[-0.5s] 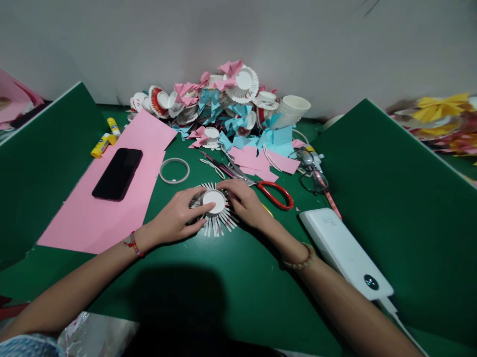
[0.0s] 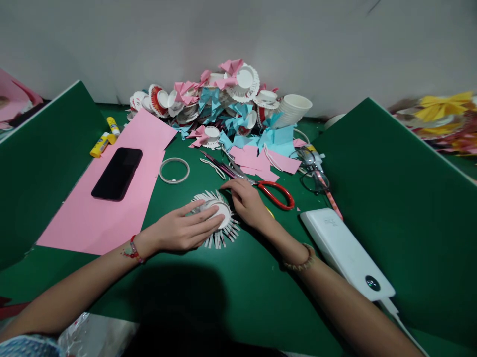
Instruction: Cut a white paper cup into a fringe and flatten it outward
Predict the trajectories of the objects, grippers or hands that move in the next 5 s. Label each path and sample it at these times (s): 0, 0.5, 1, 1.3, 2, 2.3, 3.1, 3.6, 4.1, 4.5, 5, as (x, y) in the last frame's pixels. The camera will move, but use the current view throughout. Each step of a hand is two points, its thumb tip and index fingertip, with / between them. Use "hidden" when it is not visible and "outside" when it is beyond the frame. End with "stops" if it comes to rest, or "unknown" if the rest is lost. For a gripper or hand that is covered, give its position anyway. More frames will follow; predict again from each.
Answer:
fringed white paper cup: (218, 216) (206, 196) (202, 190) (202, 189) (206, 186) (207, 187) (204, 196) stops
left hand: (208, 234)/(220, 224) (200, 215)/(212, 201) (190, 200)/(208, 192) (189, 198)/(206, 189) (194, 200)/(210, 194) (197, 199)/(212, 194) (194, 201)/(206, 201) (193, 201)/(204, 201) (194, 201)/(204, 200) (194, 203)/(204, 202) (198, 206)/(206, 202)
right hand: (233, 193)/(220, 193) (235, 191)/(222, 190) (208, 214)/(202, 217) (202, 221)/(197, 213) (201, 212)/(202, 199) (204, 205)/(206, 202) (208, 204)/(203, 195) (216, 201)/(207, 197) (207, 209)/(201, 211) (204, 222)/(201, 216) (210, 207)/(203, 203)

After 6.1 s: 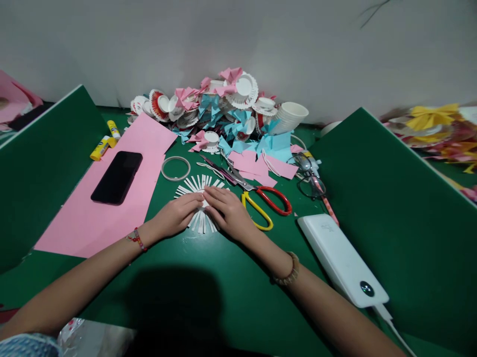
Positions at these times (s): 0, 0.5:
right hand: (206, 206)/(199, 195) (218, 200)/(206, 189)

